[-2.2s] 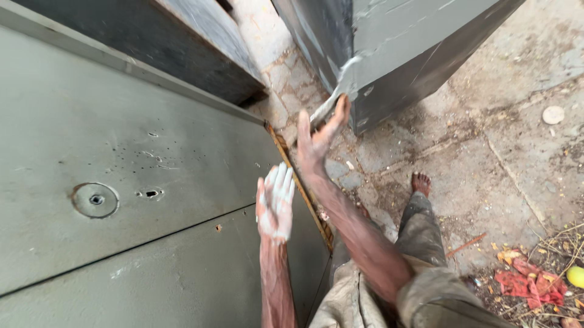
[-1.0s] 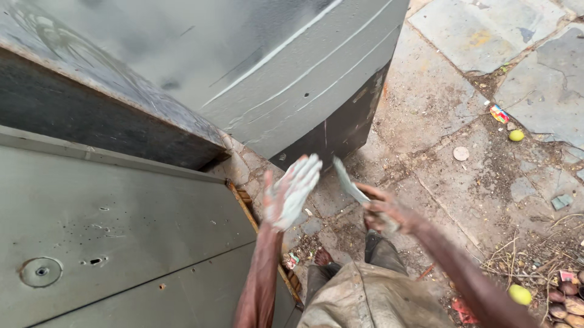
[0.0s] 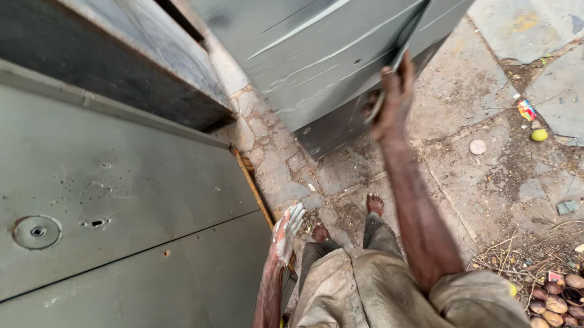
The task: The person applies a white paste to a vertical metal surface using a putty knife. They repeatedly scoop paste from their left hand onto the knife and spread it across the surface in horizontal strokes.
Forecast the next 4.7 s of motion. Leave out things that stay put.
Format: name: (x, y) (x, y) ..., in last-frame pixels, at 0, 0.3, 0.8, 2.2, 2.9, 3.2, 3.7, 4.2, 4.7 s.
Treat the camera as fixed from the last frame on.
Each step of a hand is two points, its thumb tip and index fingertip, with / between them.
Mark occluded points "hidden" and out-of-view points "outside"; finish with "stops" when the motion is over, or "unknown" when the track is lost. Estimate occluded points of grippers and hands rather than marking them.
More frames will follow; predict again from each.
wide putty knife: (393, 67) (301, 104) (276, 123) (336, 172) (447, 137) outside outside outside (436, 1)
left hand: (286, 213)/(295, 205) (256, 229)/(268, 220) (254, 223)/(266, 214) (252, 163)/(285, 126) (280, 156)/(316, 138) (276, 190)/(302, 174) (271, 195)/(295, 179) (263, 185)/(286, 170) (254, 152)/(278, 139)
right hand: (381, 75)/(411, 47) (282, 118)/(315, 98) (263, 153)/(289, 122) (360, 206)/(346, 171) (463, 139)/(432, 131) outside outside outside (433, 16)/outside

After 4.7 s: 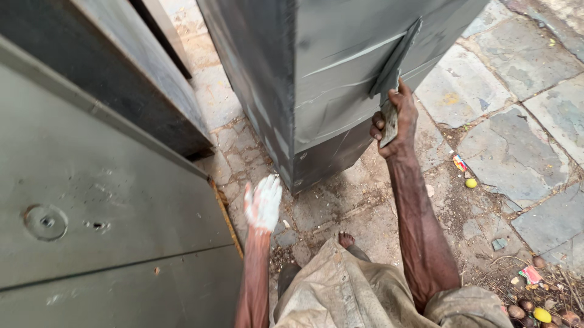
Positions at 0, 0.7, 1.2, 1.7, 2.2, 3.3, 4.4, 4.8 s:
wide putty knife: (392, 87) (338, 188) (335, 209) (387, 228) (396, 224) (374, 217) (407, 121) (408, 124)
left hand: (246, 186)/(266, 176) (252, 167)/(281, 154) (251, 195)/(285, 164) (338, 159)/(387, 160) (326, 158)/(367, 140) (316, 186)/(334, 178) (285, 260)/(300, 259) (286, 261)/(302, 261)
right hand: (392, 95)/(399, 77) (354, 201)/(331, 187) (354, 238)/(340, 206) (402, 216)/(377, 221) (420, 214)/(397, 227) (383, 243)/(375, 213) (406, 129)/(413, 115) (404, 126)/(415, 113)

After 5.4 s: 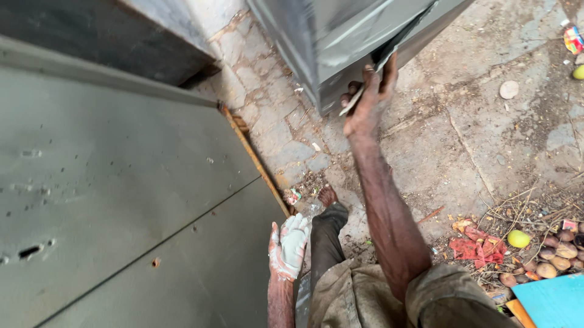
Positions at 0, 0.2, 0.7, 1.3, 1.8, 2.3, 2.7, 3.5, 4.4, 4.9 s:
wide putty knife: (378, 67) (345, 80) (304, 94) (320, 185) (394, 177) (469, 90) (491, 19) (447, 24) (315, 96) (310, 154)
left hand: (274, 225)/(293, 216) (265, 231)/(284, 221) (248, 235)/(267, 219) (272, 154)/(297, 138) (348, 134)/(385, 124) (348, 165)/(354, 160) (325, 210)/(333, 207) (314, 217)/(327, 210) (280, 235)/(292, 224) (274, 151)/(292, 141)
right hand: (373, 70)/(397, 53) (332, 85)/(359, 69) (278, 105)/(316, 96) (329, 218)/(323, 183) (412, 196)/(392, 173) (472, 106)/(465, 91) (479, 37)/(505, 3) (435, 33)/(463, 11) (297, 100)/(330, 88) (317, 179)/(317, 146)

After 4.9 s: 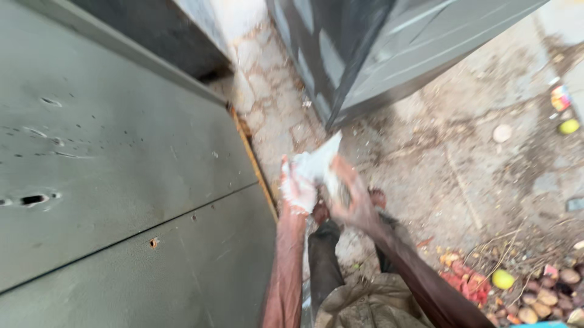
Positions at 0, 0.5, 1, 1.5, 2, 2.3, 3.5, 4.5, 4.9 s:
wide putty knife: (325, 169) (392, 185) outside outside outside (520, 30) (370, 181) (457, 157) (467, 193)
left hand: (284, 162)/(302, 154) (297, 157)/(325, 134) (314, 189)/(332, 176) unknown
right hand: (328, 196)/(334, 163) (409, 209)/(403, 184) outside outside (570, 7)/outside (511, 53)/(526, 17) (395, 222)/(380, 182) (479, 163)/(463, 161) (519, 200)/(468, 220)

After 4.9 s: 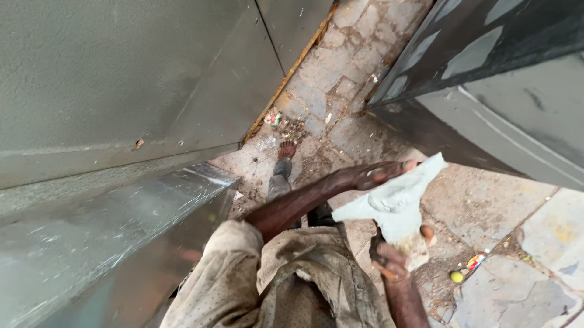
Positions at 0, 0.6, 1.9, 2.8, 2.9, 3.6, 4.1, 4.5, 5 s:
wide putty knife: (398, 210) (405, 216) (282, 204) (323, 166) (320, 158) (338, 150) (338, 170) (332, 167) (317, 167)
left hand: (401, 145)/(434, 159) (350, 121)/(393, 132) (264, 163)/(307, 163) (309, 141)/(331, 148) (310, 136)/(331, 142) (304, 117)/(324, 117) (302, 129)/(322, 133) (320, 136)/(338, 144) (319, 129)/(337, 138)
right hand: (415, 237)/(380, 222) (428, 244)/(396, 217) (307, 265)/(302, 260) (320, 183)/(331, 167) (315, 175)/(325, 158) (329, 168)/(339, 155) (337, 181)/(335, 172) (330, 175)/(332, 168) (326, 178)/(312, 168)

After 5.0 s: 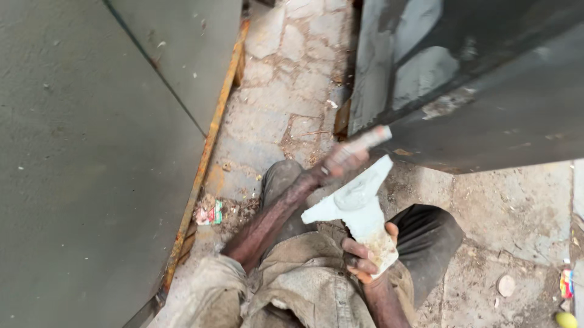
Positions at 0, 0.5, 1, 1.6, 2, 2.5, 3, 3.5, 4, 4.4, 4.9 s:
wide putty knife: (361, 211) (410, 192) (377, 180) (405, 194) outside outside outside outside (391, 176) (415, 197) outside
left hand: (337, 129)/(376, 135) (343, 101)/(379, 111) (341, 121)/(375, 122) (383, 88)/(404, 114) (353, 141)/(362, 152) (324, 155)/(337, 165) (307, 164)/(324, 174) (307, 154)/(325, 160) (375, 115)/(409, 124) (420, 123)/(440, 147) (396, 147)/(403, 152)
right hand: (392, 227)/(356, 220) (415, 219)/(390, 193) (368, 212)/(375, 182) (409, 212)/(412, 194) outside outside outside outside (374, 207)/(401, 175) (414, 215)/(417, 191) outside

